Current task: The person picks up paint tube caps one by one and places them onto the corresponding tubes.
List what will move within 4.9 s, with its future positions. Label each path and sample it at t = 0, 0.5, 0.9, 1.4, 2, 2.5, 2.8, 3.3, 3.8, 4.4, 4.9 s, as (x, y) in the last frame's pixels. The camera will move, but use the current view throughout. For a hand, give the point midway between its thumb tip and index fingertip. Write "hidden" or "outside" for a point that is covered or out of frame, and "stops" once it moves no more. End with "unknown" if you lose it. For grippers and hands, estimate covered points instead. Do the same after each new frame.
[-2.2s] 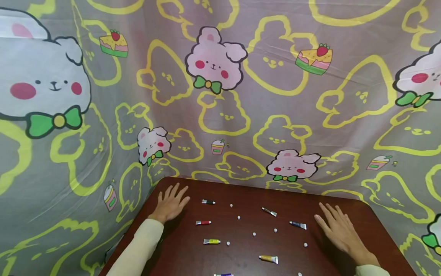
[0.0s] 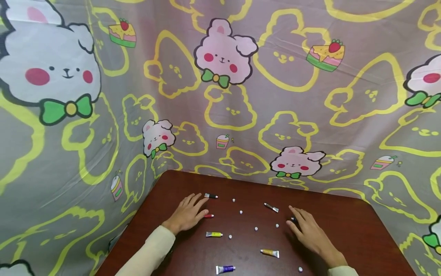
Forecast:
yellow paint tube: (214, 235) (214, 235) (214, 235) (214, 235) (214, 235) (216, 233) (218, 230) (225, 231) (233, 233) (241, 238) (245, 240)
small white cap: (277, 225) (277, 225) (277, 225) (277, 225) (277, 225) (277, 225) (275, 228) (272, 233) (269, 238) (260, 243) (255, 243)
left hand: (206, 206) (212, 212) (216, 219) (217, 232) (214, 236) (213, 234) (215, 232) (223, 232) (230, 234) (239, 240) (243, 243)
right hand: (288, 215) (285, 220) (280, 222) (276, 226) (275, 226) (276, 227) (276, 228) (275, 233) (269, 241) (260, 247) (253, 245)

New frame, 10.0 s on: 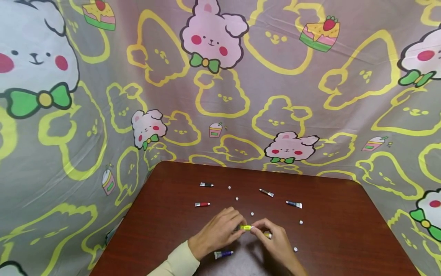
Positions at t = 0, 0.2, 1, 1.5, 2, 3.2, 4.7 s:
right hand: (252, 229) (252, 229) (252, 231) (252, 231) (252, 230) (256, 226) (262, 235)

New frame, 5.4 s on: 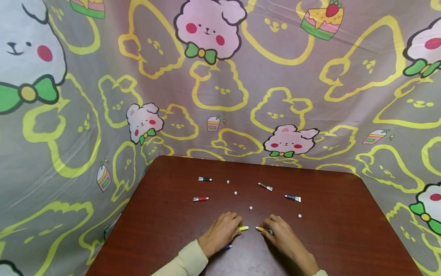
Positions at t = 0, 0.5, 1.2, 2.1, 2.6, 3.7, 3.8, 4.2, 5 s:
ochre paint tube: (264, 230) (263, 229) (261, 229) (257, 228) (254, 229) stops
small white cap: hidden hidden (226, 217) (234, 218) (238, 221) (243, 226) stops
left hand: (241, 231) (236, 222) (227, 219) (235, 219) (239, 223) (244, 229) stops
right hand: (261, 231) (261, 229) (259, 229) (255, 229) (252, 230) stops

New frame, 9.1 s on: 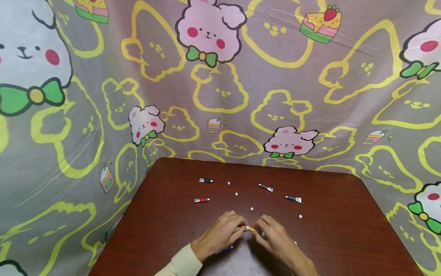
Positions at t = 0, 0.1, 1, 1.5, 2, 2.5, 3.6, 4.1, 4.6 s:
ochre paint tube: (253, 229) (253, 229) (256, 243) (257, 252) (258, 252) (258, 252) (261, 254) stops
purple paint tube: (225, 249) (225, 249) (225, 249) (225, 249) (225, 247) (225, 247) (229, 244) (232, 242) (234, 241)
small white cap: (247, 228) (247, 228) (249, 240) (250, 249) stops
left hand: (248, 229) (247, 229) (239, 232) (232, 241) (230, 248) (229, 250) (232, 246) (235, 244) (237, 243)
right hand: (252, 230) (251, 230) (253, 242) (255, 254) (256, 255) (256, 255) (281, 245) (288, 245) (293, 244)

